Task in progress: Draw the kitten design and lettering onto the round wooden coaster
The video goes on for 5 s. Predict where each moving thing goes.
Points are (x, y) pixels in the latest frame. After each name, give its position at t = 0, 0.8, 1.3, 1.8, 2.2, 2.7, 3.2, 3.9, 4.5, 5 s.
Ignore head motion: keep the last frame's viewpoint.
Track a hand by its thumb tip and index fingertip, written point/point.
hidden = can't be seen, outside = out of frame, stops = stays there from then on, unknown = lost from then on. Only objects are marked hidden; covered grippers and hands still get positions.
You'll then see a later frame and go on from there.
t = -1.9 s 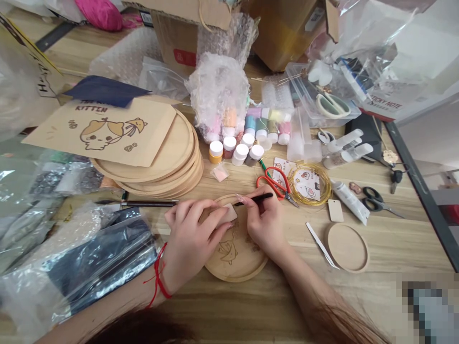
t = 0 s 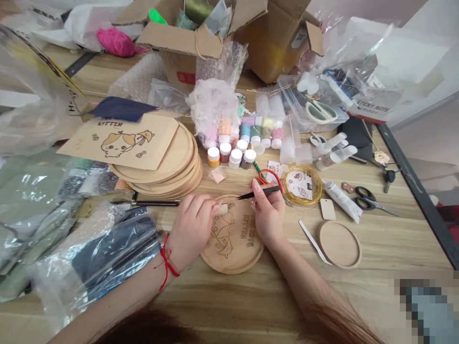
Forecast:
small rectangular wooden tag: (220, 209) (245, 206) (235, 216) (215, 225) (228, 237) (241, 203) stops
black tweezers: (259, 193) (257, 209) (248, 215) (239, 242) (237, 243) stops
left hand: (216, 208)/(218, 210) (233, 220)/(227, 199) (227, 238)/(220, 200) (208, 222)/(210, 228) (222, 226)/(230, 228) (220, 220)/(224, 211) (223, 226)/(226, 212) (221, 226)/(226, 211) stops
right hand: (255, 185)/(258, 193) (242, 202)/(253, 210) (229, 215)/(240, 219) (231, 242)/(231, 242) (221, 237)/(233, 240) (235, 201)/(241, 201) (235, 202)/(239, 204) (234, 202)/(240, 207) (233, 202)/(240, 207) (238, 203)/(238, 197)

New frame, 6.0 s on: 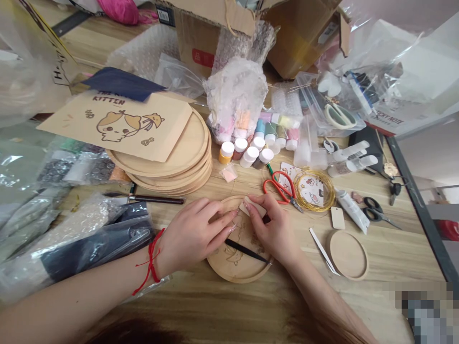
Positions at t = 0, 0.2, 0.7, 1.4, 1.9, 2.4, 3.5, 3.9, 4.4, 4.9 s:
small rectangular wooden tag: (252, 208) (251, 209) (267, 205) (275, 210) (279, 212) (273, 212) (260, 211) (246, 233) (223, 221) (221, 219)
black tweezers: (246, 250) (246, 250) (246, 250) (246, 250) (246, 250) (246, 250) (246, 250) (246, 250) (237, 246) (291, 218)
left hand: (231, 228)/(238, 213) (231, 227)/(237, 213) (236, 233)/(244, 209) (232, 213)/(240, 202) (244, 217)/(210, 226) unknown
right hand: (249, 206)/(247, 203) (249, 206)/(247, 203) (265, 199)/(266, 198) (279, 201)/(274, 204) (286, 201)/(281, 204) (280, 202)/(275, 205) (273, 211)/(264, 197) (254, 235)/(247, 218) (241, 247)/(238, 237) (299, 212)/(287, 211)

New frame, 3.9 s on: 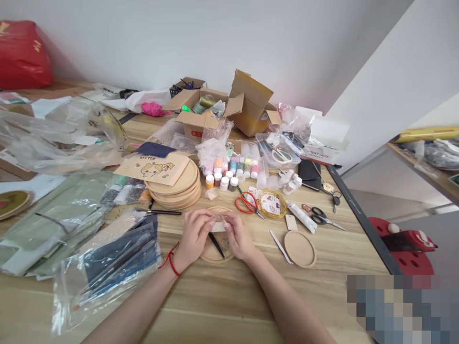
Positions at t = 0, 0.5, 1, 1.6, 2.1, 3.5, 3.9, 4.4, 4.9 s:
round wooden coaster with kitten drawing: (217, 235) (217, 235) (217, 235) (217, 235) (217, 235) (217, 235) (217, 235) (220, 244) (224, 248)
small rectangular wooden tag: (219, 226) (205, 220) (203, 218) (207, 219) (207, 220) (203, 217) (195, 215) (194, 220) (195, 222)
black tweezers: (217, 245) (216, 242) (244, 214) (245, 214) (244, 215) (254, 215) (259, 218) (253, 217) (262, 238)
left hand: (209, 221)/(213, 223) (195, 218)/(199, 224) (195, 217)/(199, 224) (198, 216)/(201, 224) (200, 216)/(202, 225) (194, 214)/(197, 220) (187, 215)/(190, 221) (188, 220)/(190, 221) (189, 220)/(188, 227)
right hand: (223, 227)/(220, 217) (219, 244)/(218, 237) (247, 209)/(245, 213) (238, 213)/(239, 213) (236, 212)/(239, 215) (246, 213)/(250, 214) (253, 213)/(256, 215) (249, 214)/(252, 215) (257, 235)/(258, 237)

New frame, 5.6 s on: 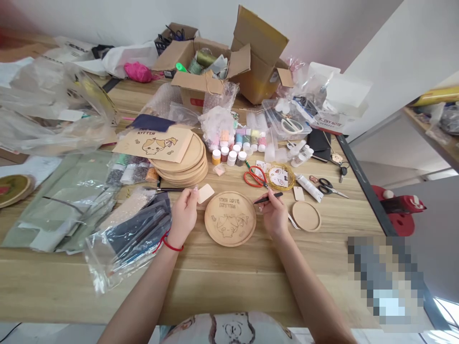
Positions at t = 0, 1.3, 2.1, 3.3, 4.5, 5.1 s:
black tweezers: (268, 199) (267, 200) (271, 206) (270, 206) (264, 201) (268, 220)
left hand: (197, 190)/(197, 202) (205, 192)/(205, 201) (201, 191)/(203, 194) stops
right hand: (269, 191)/(269, 197) (267, 190)/(266, 198) (266, 195)/(269, 207) (266, 194)/(267, 207) (275, 189)/(260, 195) (272, 193)/(277, 216)

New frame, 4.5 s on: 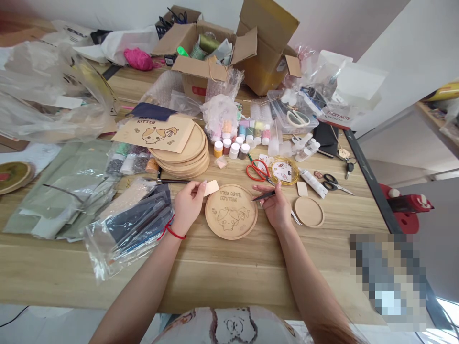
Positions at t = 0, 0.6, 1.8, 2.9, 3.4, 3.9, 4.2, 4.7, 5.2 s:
small rectangular wooden tag: (211, 188) (210, 187) (211, 188) (213, 188) (221, 192) stops
black tweezers: (266, 195) (270, 214) (266, 217) (257, 216) (247, 216) (247, 217) (247, 218) (248, 218) (241, 243)
left hand: (205, 183)/(206, 189) (206, 183)/(205, 189) (206, 183)/(206, 189) (207, 185)/(208, 188) (214, 193)/(218, 191) stops
right hand: (278, 182)/(262, 189) (275, 187)/(279, 210) (265, 192)/(274, 212) (254, 204)/(251, 226) (255, 199)/(235, 202) (254, 197)/(234, 202) (255, 197)/(232, 202) (255, 197)/(236, 204) (234, 233)/(227, 219)

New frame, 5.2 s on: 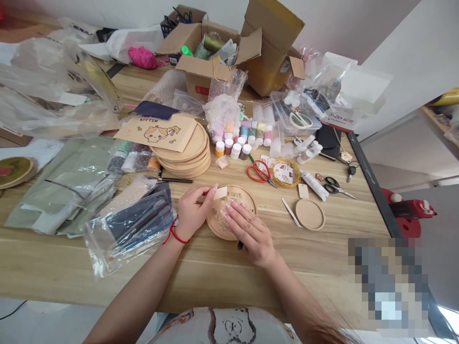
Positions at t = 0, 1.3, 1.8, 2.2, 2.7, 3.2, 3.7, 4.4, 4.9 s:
small rectangular wooden tag: (219, 193) (217, 191) (216, 191) (211, 190) (183, 181) (186, 179) stops
black tweezers: (240, 244) (235, 237) (240, 235) (255, 218) hidden hidden hidden (270, 213) (271, 212)
left hand: (214, 191)/(216, 193) (211, 189)/(213, 191) (213, 189)/(214, 191) (205, 184)/(205, 191) (195, 184)/(184, 194) (189, 176)/(184, 192) stops
right hand: (233, 234)/(227, 220) (233, 228)/(216, 220) (239, 225)/(222, 218) (247, 215)/(244, 219) (273, 199)/(272, 223) (270, 194)/(264, 197) (273, 193)/(274, 217) (268, 193)/(269, 213) (267, 195)/(266, 206)

